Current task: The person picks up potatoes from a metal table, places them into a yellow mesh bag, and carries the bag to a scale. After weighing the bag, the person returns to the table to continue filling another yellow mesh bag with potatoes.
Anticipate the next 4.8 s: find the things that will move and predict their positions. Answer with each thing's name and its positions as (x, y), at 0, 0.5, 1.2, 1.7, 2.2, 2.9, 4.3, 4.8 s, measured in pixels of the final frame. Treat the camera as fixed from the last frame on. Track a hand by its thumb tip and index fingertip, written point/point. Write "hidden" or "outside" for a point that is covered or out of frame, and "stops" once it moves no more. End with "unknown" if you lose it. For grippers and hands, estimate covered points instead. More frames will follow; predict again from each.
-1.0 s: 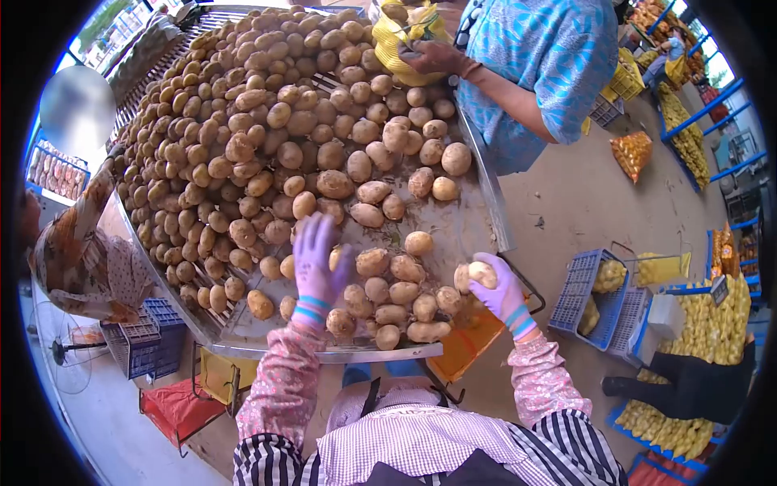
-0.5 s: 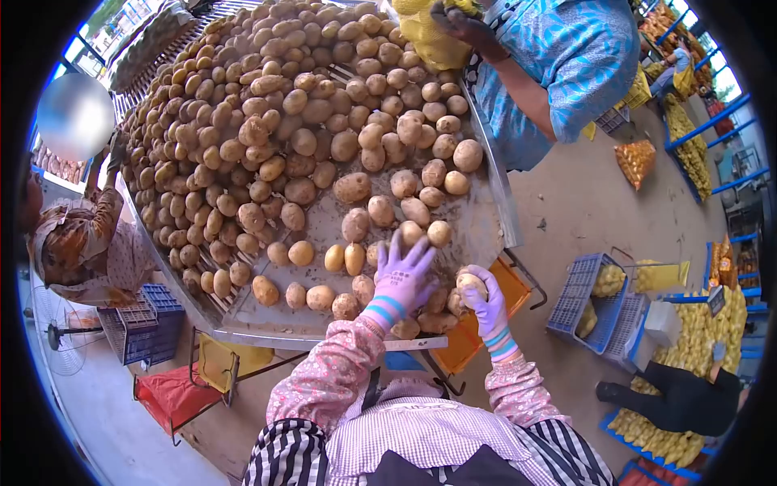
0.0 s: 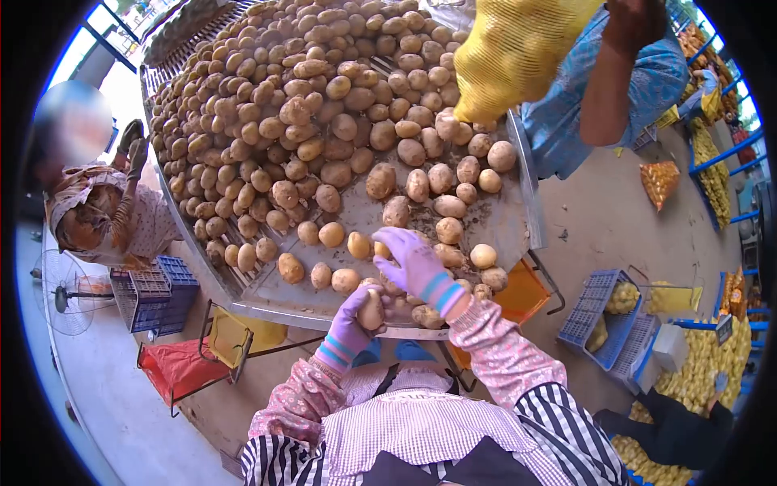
pale oval potato: (370, 310) (235, 353) hidden hidden hidden hidden hidden hidden
handful of potatoes: hidden hidden hidden hidden hidden hidden (369, 192) (407, 212)
light brown potato: hidden hidden hidden hidden hidden hidden (431, 280) (467, 273)
rough orange-brown potato: (290, 267) (290, 267) (290, 267) (369, 303) (400, 309) stops
smooth yellow potato: (382, 248) (400, 258) (336, 250) (382, 246) (479, 273) hidden hidden hidden
left hand: (361, 290)/(379, 287) (219, 346)/(230, 339) (226, 343)/(228, 340) (217, 354)/(226, 352) (221, 325)/(219, 316) (359, 168)/(352, 140) (377, 207)/(383, 192) (417, 232)/(420, 216)
right hand: (378, 262)/(380, 232) (402, 276)/(394, 248) (323, 269)/(317, 238) (365, 259)/(375, 236) (467, 283)/(485, 263) (418, 191)/(432, 166) (425, 286)/(434, 263) (462, 258)/(469, 253)

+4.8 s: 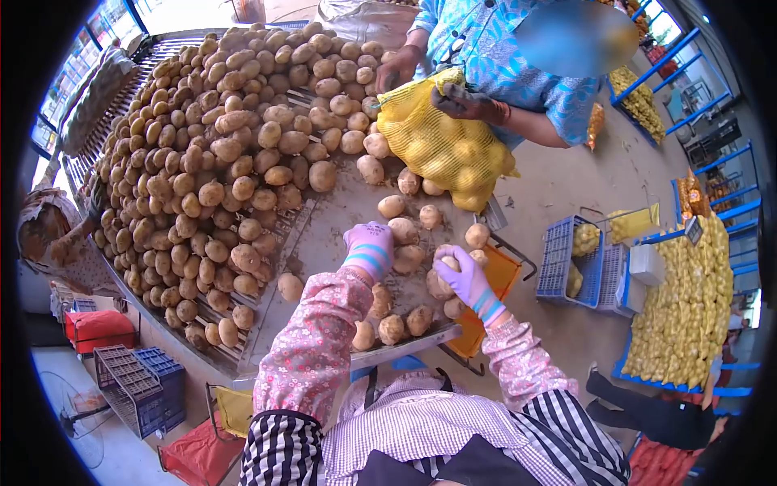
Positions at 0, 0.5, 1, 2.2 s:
handful of potatoes: (368, 238) (352, 288) (325, 329) (296, 393)
light brown potato: (443, 276) (404, 276) hidden hidden
left hand: (383, 254)/(381, 238) (344, 285)/(358, 264) (288, 333)/(317, 301) (266, 395)/(285, 363)
right hand: (435, 265)/(439, 257) (397, 273)/(400, 257) (397, 278)/(393, 247) (322, 417)/(284, 385)

